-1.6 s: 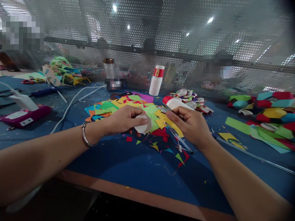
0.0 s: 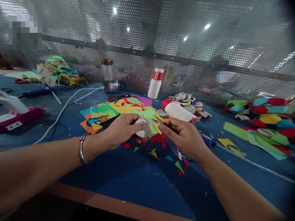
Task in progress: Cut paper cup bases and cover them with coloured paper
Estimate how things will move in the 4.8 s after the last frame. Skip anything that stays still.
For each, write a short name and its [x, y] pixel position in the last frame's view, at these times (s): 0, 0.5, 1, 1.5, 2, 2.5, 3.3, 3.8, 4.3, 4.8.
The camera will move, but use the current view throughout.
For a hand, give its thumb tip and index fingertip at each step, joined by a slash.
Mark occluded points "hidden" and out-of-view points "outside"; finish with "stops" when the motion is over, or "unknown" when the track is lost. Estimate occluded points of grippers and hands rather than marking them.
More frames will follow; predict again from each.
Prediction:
white paper cup base: [143, 128] [146, 132] [146, 130] [148, 130] [148, 132] [147, 133] [147, 134] [146, 136] [144, 136] [142, 133]
small scissors: [161, 122] [159, 125] [159, 125] [159, 125] [158, 127] [156, 126] [156, 128] [156, 129] [156, 130] [157, 125]
left hand: [149, 125]/[148, 127] [153, 127]/[150, 131] [152, 126]/[150, 130] [153, 127]/[153, 130] [153, 129]/[155, 130] [152, 129]/[155, 130] [152, 132]/[153, 133] [152, 131]/[152, 135] [152, 132]/[150, 137] [149, 130]/[148, 134]
right hand: [158, 127]/[164, 133] [156, 128]/[163, 135] [156, 130]/[161, 135] [157, 130]/[162, 137] [155, 131]/[161, 137] [154, 132]/[163, 140] [153, 132]/[162, 141] [153, 133]/[164, 142] [153, 133]/[165, 144] [155, 126]/[162, 139]

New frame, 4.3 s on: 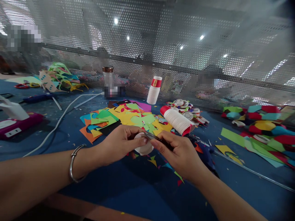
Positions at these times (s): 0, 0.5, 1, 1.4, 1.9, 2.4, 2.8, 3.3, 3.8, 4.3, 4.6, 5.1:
white paper cup base: [144, 144] [141, 141] [143, 141] [147, 145] [147, 146] [149, 140] [148, 145] [150, 150] [147, 166] stops
small scissors: [155, 138] [156, 132] [155, 132] [157, 135] [157, 136] [163, 132] [164, 131] stops
left hand: [151, 140]/[149, 145] [149, 138]/[148, 142] [150, 143]/[151, 135] [154, 166]/[155, 138] [150, 161]/[152, 141] [152, 150]/[155, 139] [147, 159]/[157, 135] [153, 168]/[155, 144] [147, 187]/[150, 156] [145, 187]/[149, 159] [144, 182]/[149, 158] [146, 181]/[148, 155]
right hand: [152, 141]/[164, 152] [154, 134]/[162, 146] [152, 134]/[156, 144] [151, 140]/[155, 145] [151, 141]/[155, 146] [155, 135]/[157, 141] [156, 134]/[159, 139] stops

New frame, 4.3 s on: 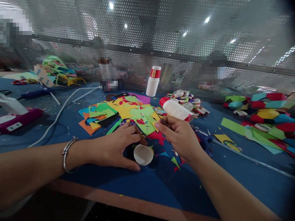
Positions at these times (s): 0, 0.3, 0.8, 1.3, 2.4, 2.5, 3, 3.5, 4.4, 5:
white paper cup base: [143, 155] [143, 155] [143, 155] [143, 155] [143, 133] [143, 133] [143, 135] [144, 137] [139, 144] [139, 144]
small scissors: [163, 121] [162, 121] [162, 120] [161, 121] [156, 125] [156, 126] [156, 127] [154, 128] [155, 127] [158, 132]
left hand: [141, 173]/[146, 148] [141, 168]/[146, 147] [143, 168]/[145, 145] [143, 166]/[146, 139] [141, 142]/[142, 125] [141, 143]/[143, 126] [144, 147]/[142, 127] [145, 136]/[147, 130] [137, 133]/[137, 133] [128, 99]/[126, 106]
right hand: [154, 123]/[157, 128] [155, 123]/[157, 127] [154, 123]/[157, 127] [153, 124]/[155, 127] [150, 127]/[153, 133] [150, 128]/[154, 134] [151, 130]/[154, 137] [150, 132]/[154, 138] [150, 130]/[153, 135] [155, 133]/[160, 136]

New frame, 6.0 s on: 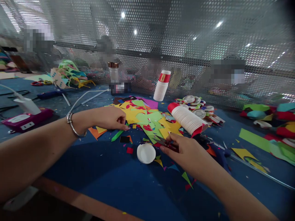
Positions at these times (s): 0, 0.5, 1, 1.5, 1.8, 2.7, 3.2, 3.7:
small scissors: [166, 143] [166, 144] [166, 143] [163, 133] [162, 135] [162, 139] [168, 145] [167, 149]
green paper strip: [118, 134] [118, 127] [142, 125] [143, 130] [150, 132] [152, 136] [129, 136] hidden
left hand: [127, 128]/[121, 127] [117, 126]/[116, 127] [145, 127]/[142, 124] [147, 127]/[152, 118] [151, 133]/[160, 120] [152, 140]/[163, 122] [129, 134]/[140, 131] [124, 150]/[129, 150]
right hand: [163, 146]/[169, 148] [163, 146]/[169, 148] [163, 145]/[170, 147] [161, 136]/[164, 141] [161, 137]/[166, 147] [158, 139]/[166, 152] [163, 145]/[171, 149] [164, 151]/[170, 147]

